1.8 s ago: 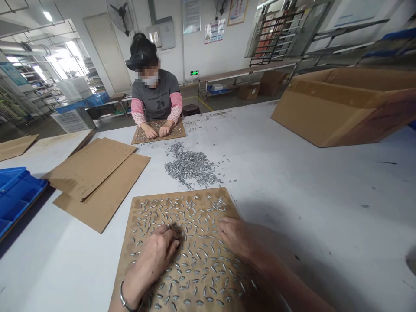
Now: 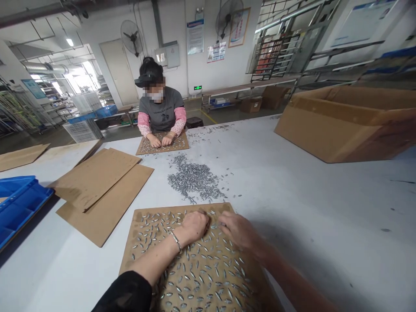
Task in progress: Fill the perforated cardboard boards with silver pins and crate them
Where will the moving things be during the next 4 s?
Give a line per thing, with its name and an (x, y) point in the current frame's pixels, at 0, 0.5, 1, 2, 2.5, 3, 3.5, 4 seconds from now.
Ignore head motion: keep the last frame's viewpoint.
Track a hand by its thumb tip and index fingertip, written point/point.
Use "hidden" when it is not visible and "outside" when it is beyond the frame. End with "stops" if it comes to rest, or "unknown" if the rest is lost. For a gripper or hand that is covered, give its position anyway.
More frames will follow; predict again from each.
left hand: (204, 224)/(205, 227) (203, 220)/(205, 223) (211, 224)/(210, 223) (204, 228)/(206, 230) (192, 213)/(194, 216) (200, 216)/(201, 220) (206, 218)/(206, 218) (214, 224)/(214, 223)
right hand: (222, 223)/(222, 229) (215, 224)/(214, 228) (234, 232)/(237, 239) (229, 225)/(229, 232) (213, 218)/(212, 224) (229, 220)/(230, 228) (226, 224)/(227, 230) (229, 225)/(229, 228)

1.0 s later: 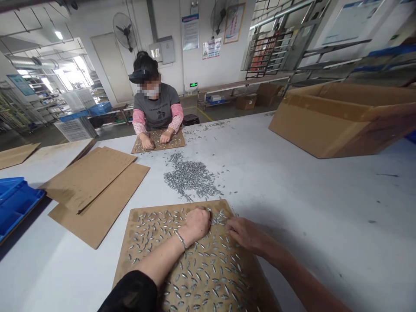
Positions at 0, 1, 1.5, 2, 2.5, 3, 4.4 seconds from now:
left hand: (208, 222)/(206, 221) (200, 225)/(203, 228) (189, 211)/(190, 215) (196, 214)/(198, 218) (203, 215)/(203, 216) (210, 221)/(211, 221) (208, 213)/(209, 217)
right hand: (230, 228)/(233, 236) (225, 222)/(225, 228) (210, 215)/(208, 222) (225, 217)/(226, 225) (223, 220)/(224, 227) (225, 222)/(225, 225) (229, 215)/(230, 221)

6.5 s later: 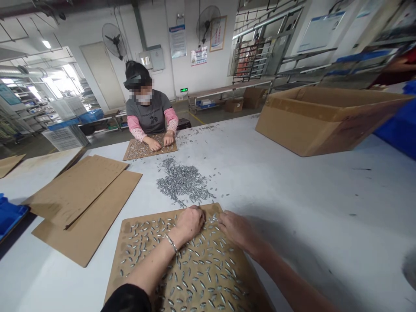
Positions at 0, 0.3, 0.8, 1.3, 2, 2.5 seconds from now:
right hand: (222, 224)/(222, 227) (221, 225)/(221, 230) (223, 228)/(225, 236) (216, 218)/(215, 223) (216, 221)/(212, 223) (219, 221)/(218, 225)

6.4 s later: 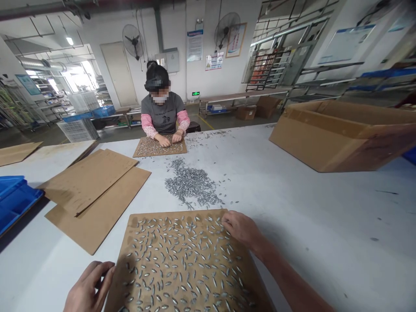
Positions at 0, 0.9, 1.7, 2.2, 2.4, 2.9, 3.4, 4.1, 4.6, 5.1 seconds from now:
right hand: (225, 220)/(225, 226) (213, 214)/(214, 221) (216, 219)/(217, 226) (209, 218)/(210, 223) (210, 219)/(211, 224) (203, 216)/(204, 223) (207, 223)/(208, 229) (192, 216)/(194, 222) (200, 225)/(203, 233) (205, 218)/(203, 223)

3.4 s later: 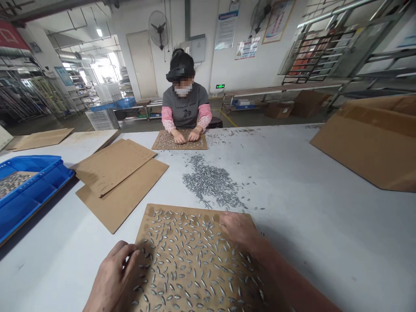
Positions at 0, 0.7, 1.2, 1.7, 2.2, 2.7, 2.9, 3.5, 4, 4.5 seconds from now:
left hand: (139, 252)/(140, 254) (139, 253)/(141, 256) (127, 241)/(127, 245) (125, 233)/(126, 236) (126, 234)/(127, 236) stops
right hand: (224, 222)/(225, 228) (209, 212)/(210, 218) (216, 223)/(219, 231) (222, 217)/(220, 221) (213, 217)/(214, 224) (213, 216)/(213, 221) (213, 215)/(215, 222) (212, 219)/(214, 226) (209, 221)/(212, 229) (206, 217)/(206, 222)

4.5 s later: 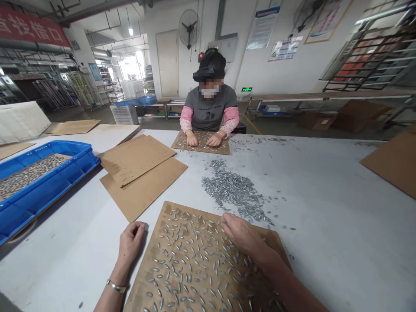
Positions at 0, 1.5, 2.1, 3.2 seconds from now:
left hand: (144, 225)/(145, 228) (144, 225)/(145, 228) (144, 226)/(146, 229) (157, 219)/(160, 222)
right hand: (225, 223)/(224, 228) (228, 225)/(228, 231) (204, 217)/(202, 221) (222, 213)/(224, 220)

